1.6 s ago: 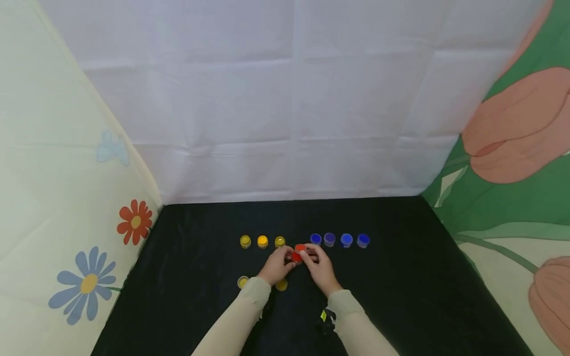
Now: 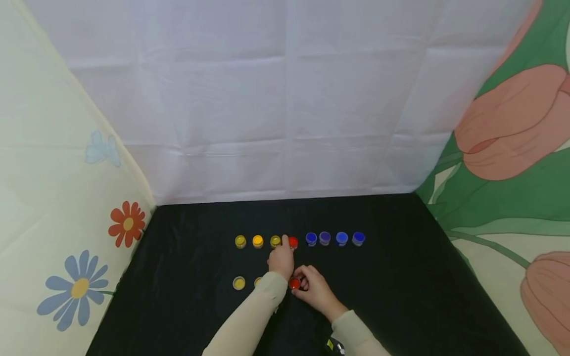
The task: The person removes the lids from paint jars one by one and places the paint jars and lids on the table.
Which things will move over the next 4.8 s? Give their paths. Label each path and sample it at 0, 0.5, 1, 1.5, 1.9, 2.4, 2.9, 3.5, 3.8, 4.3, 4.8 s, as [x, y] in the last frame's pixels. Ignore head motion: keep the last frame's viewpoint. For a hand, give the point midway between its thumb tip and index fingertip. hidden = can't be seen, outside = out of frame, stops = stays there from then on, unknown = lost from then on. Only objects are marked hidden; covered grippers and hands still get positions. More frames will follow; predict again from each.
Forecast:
dark blue paint jar: [311, 240] [311, 240] [311, 240] [311, 240] [311, 240] [312, 247] [313, 261] stops
dark blue jar lid: [311, 236] [311, 236] [311, 236] [311, 236] [311, 237] [312, 244] [313, 258] stops
left hand: [302, 244] [302, 246] [302, 256] [315, 252] [318, 248] [319, 251] [321, 258] stops
right hand: [305, 285] [304, 286] [316, 278] [333, 252] [329, 247] [331, 252] [330, 262] stops

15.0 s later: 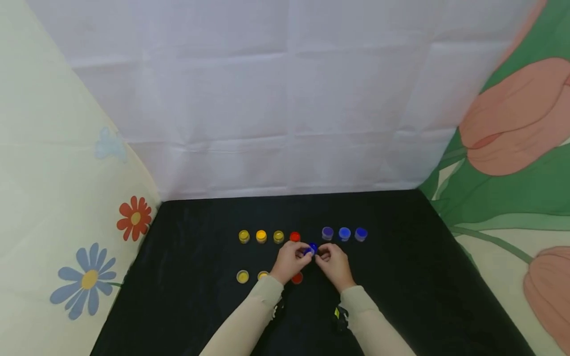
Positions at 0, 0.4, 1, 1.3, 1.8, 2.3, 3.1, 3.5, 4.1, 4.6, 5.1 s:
dark blue paint jar: [313, 249] [313, 249] [312, 239] stops
dark blue jar lid: [308, 252] [307, 256] [315, 274] [317, 274] stops
purple paint jar: [328, 233] [328, 233] [328, 233] [328, 233] [328, 233] [328, 233] [328, 233] [328, 233] [328, 234] [329, 243] [328, 250]
left hand: [322, 252] [321, 258] [327, 275] [330, 276] [328, 278] [328, 277] [334, 270] [337, 248] [337, 244] [335, 249] [334, 250]
right hand: [329, 254] [326, 250] [326, 246] [327, 245] [328, 246] [327, 246] [342, 246] [350, 241] [347, 241] [349, 245] [344, 252]

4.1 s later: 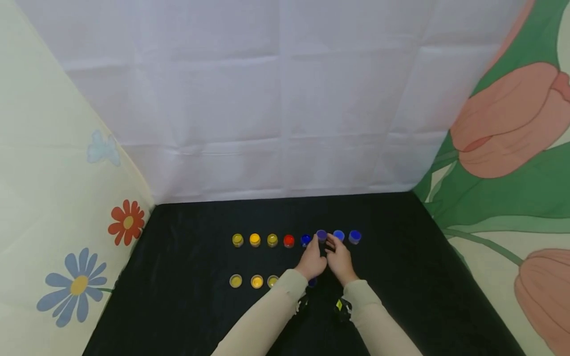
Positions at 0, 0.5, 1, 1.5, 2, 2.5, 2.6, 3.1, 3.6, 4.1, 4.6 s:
purple paint jar: [322, 236] [323, 246] [322, 252] stops
right hand: [341, 244] [343, 248] [338, 255] stops

